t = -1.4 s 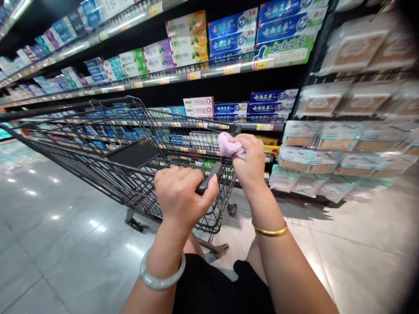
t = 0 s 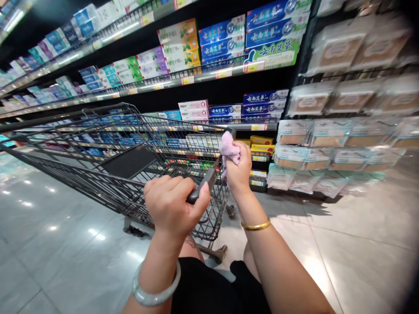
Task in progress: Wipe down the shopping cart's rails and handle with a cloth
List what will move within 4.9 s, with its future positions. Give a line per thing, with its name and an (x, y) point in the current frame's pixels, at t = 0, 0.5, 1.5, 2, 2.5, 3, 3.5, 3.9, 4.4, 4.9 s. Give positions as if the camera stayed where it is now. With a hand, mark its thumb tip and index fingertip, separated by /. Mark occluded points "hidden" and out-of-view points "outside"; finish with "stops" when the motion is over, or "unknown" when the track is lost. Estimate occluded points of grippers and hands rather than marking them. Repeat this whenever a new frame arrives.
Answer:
light purple cloth: (228, 149) (232, 161) (222, 169) (209, 174) (205, 182) (201, 189) (193, 211) (196, 210) (199, 216) (212, 197)
left hand: (204, 185)/(192, 199) (204, 183)/(192, 197) (202, 172)/(192, 185) (192, 171)/(183, 181) (182, 170)/(174, 182) (180, 171)/(172, 181) (177, 171)/(169, 182) (176, 171)/(167, 182) (175, 172)/(167, 182) (201, 161)/(190, 158)
right hand: (229, 158)/(230, 147) (233, 162)/(232, 154) (222, 173)/(223, 164) (211, 185)/(209, 174) (210, 190)/(203, 184) (208, 197)/(201, 191) (201, 211)/(193, 208) (203, 210)/(199, 211) (205, 215)/(206, 218) (213, 202)/(214, 205)

